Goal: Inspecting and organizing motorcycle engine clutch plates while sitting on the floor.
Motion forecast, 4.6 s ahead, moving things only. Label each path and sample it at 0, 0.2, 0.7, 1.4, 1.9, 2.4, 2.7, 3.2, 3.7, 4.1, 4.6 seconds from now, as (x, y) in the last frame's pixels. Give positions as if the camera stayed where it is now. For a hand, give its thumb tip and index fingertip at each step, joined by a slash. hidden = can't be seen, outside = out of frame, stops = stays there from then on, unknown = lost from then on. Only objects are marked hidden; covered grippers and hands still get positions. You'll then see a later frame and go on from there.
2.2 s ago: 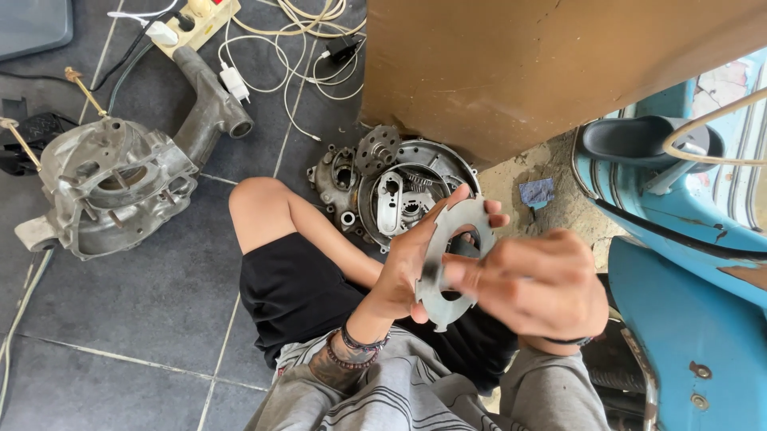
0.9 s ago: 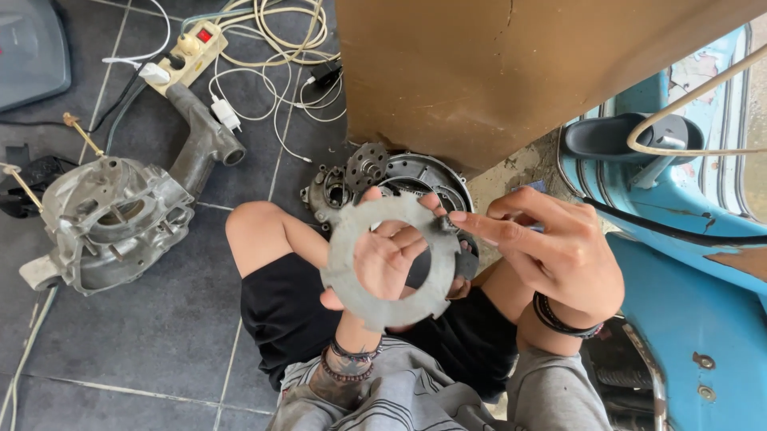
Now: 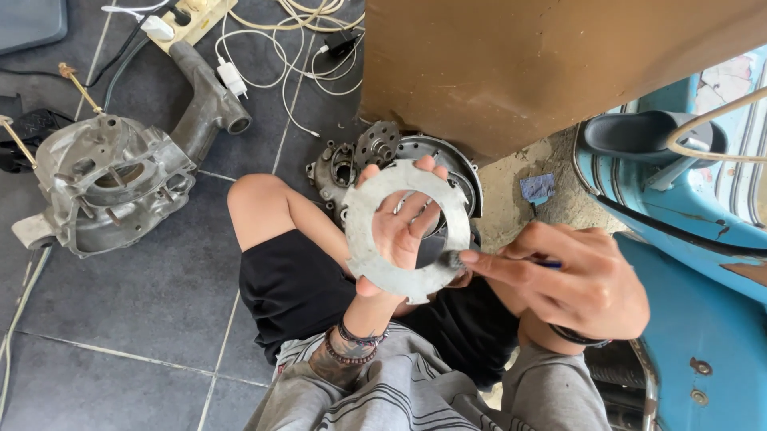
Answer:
silver tabbed clutch plate ring: (406, 231) (406, 229) (402, 230) (404, 231) (409, 247) (420, 265) (431, 257) (438, 261) (436, 258) (443, 262) (440, 266)
small blue-handled brush: (503, 260) (503, 259) (510, 255) (518, 253) (521, 266) (518, 244) (545, 214) (520, 217) (511, 226) (516, 227) (501, 229)
left hand: (359, 297)/(370, 168) (361, 296)/(371, 169) (355, 295)/(367, 170) (356, 295)/(370, 169) (359, 307)/(381, 180) (378, 289)/(403, 190) (377, 303)/(412, 176) (384, 323)/(415, 180) (384, 296)/(428, 191) (395, 350)/(424, 199) (405, 361)/(423, 204)
right hand: (504, 281)/(475, 260) (507, 273)/(479, 258) (513, 268)/(485, 254) (518, 264)/(491, 249) (511, 273)/(490, 258) (516, 250)/(510, 241) (526, 218)/(532, 208) (510, 229)/(508, 214) (511, 234)/(511, 226) (510, 239)/(507, 225) (504, 239)/(505, 229)

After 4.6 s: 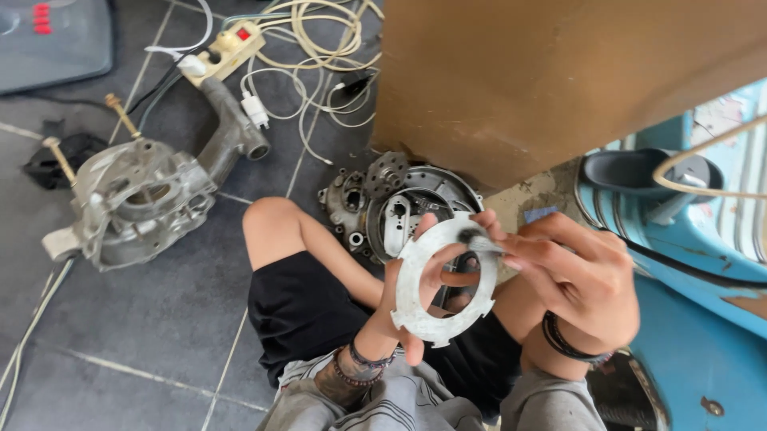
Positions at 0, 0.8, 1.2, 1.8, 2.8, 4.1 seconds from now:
silver tabbed clutch plate ring: (446, 279) (443, 287) (434, 285) (459, 296) (454, 275) (474, 291)
small blue-handled brush: (503, 248) (514, 258) (519, 258) (516, 253) (501, 258) (513, 265)
left hand: (410, 369)/(431, 221) (417, 371)/(439, 227) (411, 375)/(428, 228) (421, 387)/(454, 239) (450, 368)/(441, 228) (472, 386)/(475, 255)
right hand: (506, 258)/(507, 248) (515, 264)/(513, 254) (521, 266)/(518, 253) (513, 257)/(512, 243) (489, 247)/(484, 232) (501, 257)/(510, 243)

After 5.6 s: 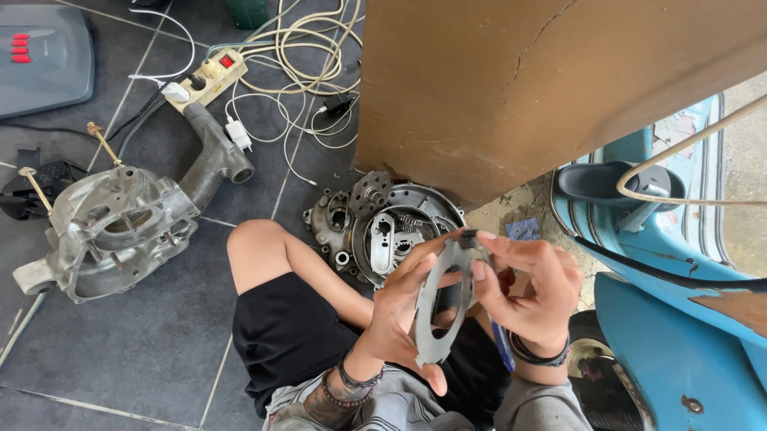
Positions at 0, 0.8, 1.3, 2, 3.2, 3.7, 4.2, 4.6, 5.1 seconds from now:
silver tabbed clutch plate ring: (446, 298) (443, 300) (449, 302) (454, 303) (438, 297) (440, 296) (443, 300) (441, 291) (431, 268)
small blue-handled brush: (490, 295) (476, 296) (486, 324) (489, 294) (481, 310) (465, 328) (468, 315) (464, 314) (451, 330)
left hand: (453, 394)/(441, 260) (459, 386)/(438, 256) (461, 397)/(452, 262) (459, 395)/(448, 264) (453, 393)/(429, 263) (443, 398)/(434, 256) (429, 391)/(460, 243) (425, 372)/(452, 232) (403, 327)/(438, 211)
right hand: (476, 264)/(492, 249) (462, 267)/(475, 253) (464, 284)/(468, 282) (473, 268)/(480, 246) (465, 275)/(471, 254) (452, 299)/(452, 280) (451, 289)/(456, 277) (444, 297)/(441, 282) (435, 310)/(421, 298)

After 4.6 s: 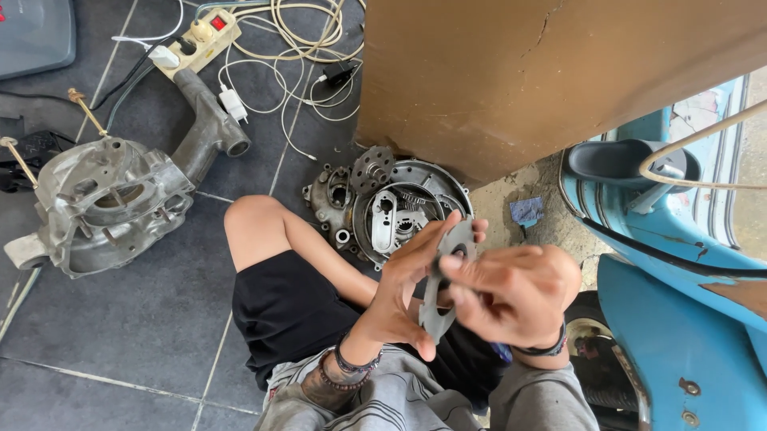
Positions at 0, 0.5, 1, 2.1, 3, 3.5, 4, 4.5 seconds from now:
silver tabbed clutch plate ring: (447, 281) (437, 257) (442, 274) (410, 240) (386, 237) (387, 255) (384, 260) (416, 289)
small blue-handled brush: (470, 304) (456, 320) (481, 260) (472, 302) (462, 304) (454, 313) (457, 301) (476, 276)
left hand: (430, 365)/(460, 217) (408, 321)/(445, 194) (424, 355)/(454, 209) (408, 332)/(389, 194) (404, 329)/(354, 197) (359, 240)/(376, 195) (355, 247)/(379, 204) (415, 380)/(398, 261)
right hand: (449, 285)/(447, 271) (439, 298)/(425, 286) (460, 242)/(457, 229) (468, 307)/(468, 301) (454, 307)/(449, 296) (446, 299)/(438, 292) (449, 287)/(438, 277) (474, 267)/(461, 256)

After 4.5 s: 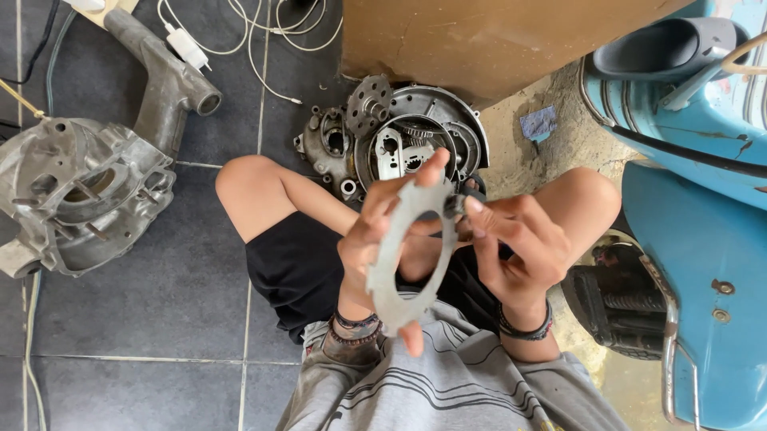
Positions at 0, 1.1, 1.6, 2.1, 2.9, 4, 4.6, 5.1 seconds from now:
silver tabbed clutch plate ring: (412, 254) (459, 113) (415, 236) (387, 237) (395, 233) (394, 216) (413, 222) (415, 223)
small blue-handled brush: (479, 223) (608, 138) (532, 158) (512, 181) (517, 200) (516, 199) (498, 202) (507, 209)
left hand: (423, 345)/(386, 229) (411, 231)/(335, 137) (405, 328)/(404, 155) (374, 333)/(360, 159) (404, 320)/(363, 165) (333, 153)/(424, 136) (351, 216)/(401, 148) (354, 191)/(433, 145)
right hand: (476, 212)/(461, 203) (544, 118)/(553, 136) (479, 180)/(490, 200) (502, 193)/(483, 145) (497, 192)/(496, 163) (492, 196)/(481, 172) (469, 194)/(467, 164) (484, 203)/(474, 181)

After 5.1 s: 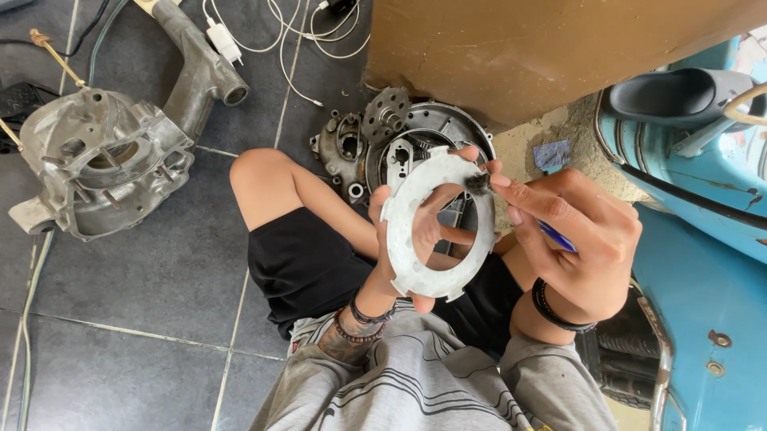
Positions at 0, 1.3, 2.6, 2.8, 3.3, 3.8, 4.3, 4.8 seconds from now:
silver tabbed clutch plate ring: (439, 225) (457, 225) (489, 224) (477, 221) (486, 227) (480, 225) (483, 238) (483, 239)
small blue-handled brush: (531, 218) (539, 210) (530, 224) (526, 212) (546, 204) (501, 254) (492, 267) (492, 248)
left hand: (386, 188)/(464, 154) (450, 297)/(438, 169) (500, 302)/(474, 199) (499, 301)/(497, 218) (492, 312)/(464, 190) (487, 316)/(457, 175) (453, 327)/(477, 161) (449, 326)/(495, 170)
right hand: (509, 211)/(503, 188) (521, 202)/(512, 183) (497, 210)/(500, 202) (499, 201)/(501, 195) (520, 202)/(512, 198) (492, 236)/(485, 238) (492, 257)/(484, 263) (475, 239)/(484, 243)

